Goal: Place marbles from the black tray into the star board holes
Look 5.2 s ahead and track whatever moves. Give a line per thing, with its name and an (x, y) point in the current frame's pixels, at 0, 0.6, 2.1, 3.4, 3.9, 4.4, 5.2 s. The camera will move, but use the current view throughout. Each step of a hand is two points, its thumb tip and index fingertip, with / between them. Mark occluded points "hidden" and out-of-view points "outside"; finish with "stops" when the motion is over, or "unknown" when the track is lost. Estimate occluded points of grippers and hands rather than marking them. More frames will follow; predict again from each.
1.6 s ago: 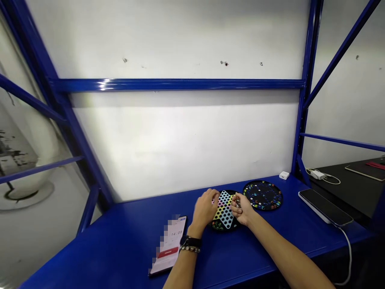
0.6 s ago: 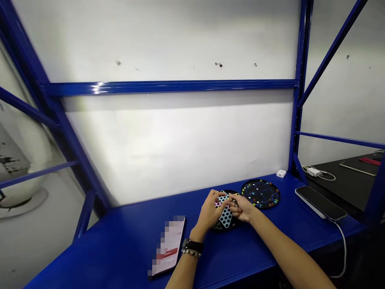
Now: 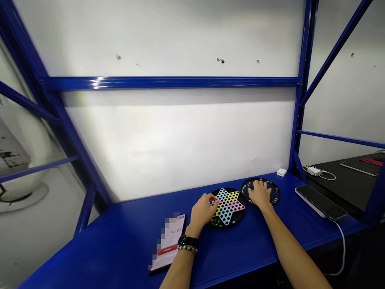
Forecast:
star-pattern Chinese checkers board: (226, 207) (224, 207) (220, 204) (221, 204) (223, 201) (219, 203) (218, 203)
left hand: (216, 200)/(215, 201) (215, 203)/(214, 207) (204, 203)/(201, 203) (205, 202)/(203, 209) (221, 192)/(221, 198) (204, 207)/(205, 208) (206, 213)/(205, 217)
right hand: (250, 189)/(252, 187) (240, 198)/(241, 199) (225, 210)/(236, 215) (226, 210)/(236, 214) (227, 188)/(224, 201) (236, 189)/(235, 193) (236, 188)/(231, 197)

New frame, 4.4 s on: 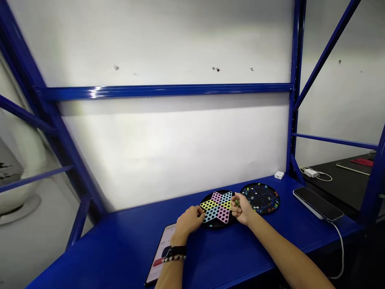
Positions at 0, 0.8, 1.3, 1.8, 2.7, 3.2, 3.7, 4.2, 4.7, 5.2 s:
handful of green marbles: (238, 205) (235, 206) (233, 208) (234, 206) (233, 213) hidden hidden hidden hidden hidden
left hand: (202, 213)/(204, 214) (204, 219)/(204, 223) (205, 203)/(205, 210) (208, 203)/(210, 201) (230, 206)/(231, 210) (219, 201)/(221, 195) (214, 199)/(217, 195) (220, 216)/(221, 204) (223, 216)/(222, 204) (225, 214)/(222, 203)
right hand: (234, 193)/(233, 198) (235, 192)/(230, 201) (233, 193)/(227, 204) (230, 196)/(231, 203) (224, 199)/(227, 208) (243, 191)/(246, 197) (252, 191)/(253, 196) (221, 233)/(216, 214) (223, 231)/(217, 215) (246, 193)/(241, 196)

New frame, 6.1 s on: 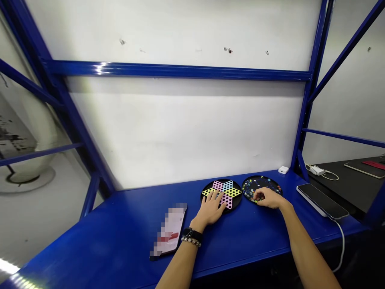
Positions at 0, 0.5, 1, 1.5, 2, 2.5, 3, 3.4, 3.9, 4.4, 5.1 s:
handful of blue marbles: hidden hidden (265, 177) (262, 178) (259, 180) (256, 181) (254, 179) (253, 178) hidden hidden hidden
right hand: (259, 204)/(254, 202) (262, 203)/(255, 201) (265, 176)/(263, 174) (246, 188)/(249, 189) (252, 192)/(250, 192) (254, 173)/(252, 177) (244, 190)/(245, 192) (253, 172)/(251, 178) (272, 182)/(276, 187) (273, 195)/(273, 194) (275, 195)/(276, 194)

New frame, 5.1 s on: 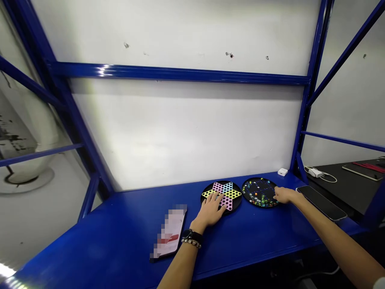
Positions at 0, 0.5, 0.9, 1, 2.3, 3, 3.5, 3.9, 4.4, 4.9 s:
right hand: (275, 197)/(276, 196) (275, 177)/(279, 183) (275, 185)/(280, 190) (278, 189)/(280, 191) (266, 203)/(268, 207) (274, 199)/(275, 203) (272, 199)/(272, 203) (270, 193)/(268, 199) (234, 200)/(236, 202) (231, 198)/(234, 199)

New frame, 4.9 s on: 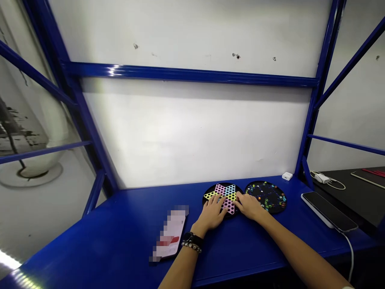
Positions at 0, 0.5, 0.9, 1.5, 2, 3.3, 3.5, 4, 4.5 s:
right hand: (234, 201)/(236, 202) (228, 199)/(230, 199) (233, 200)/(235, 203) (251, 189)/(249, 189) (256, 180)/(254, 181) (271, 187)/(267, 181) (266, 186)/(262, 182) (263, 183)/(261, 185) (275, 177)/(272, 177)

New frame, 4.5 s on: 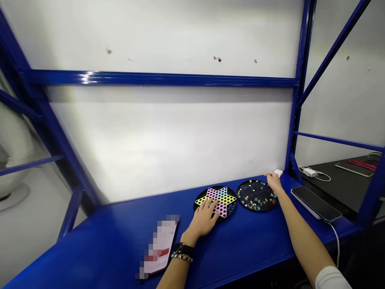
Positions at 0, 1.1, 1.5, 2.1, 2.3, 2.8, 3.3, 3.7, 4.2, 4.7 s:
right hand: (266, 175)/(263, 176) (262, 185)/(261, 181) (259, 179)/(258, 180) (251, 183)/(253, 186) (259, 174)/(262, 180) (271, 183)/(275, 186) (273, 193)/(275, 193) (273, 195)/(276, 199) (270, 190)/(279, 198) (272, 205)/(274, 208)

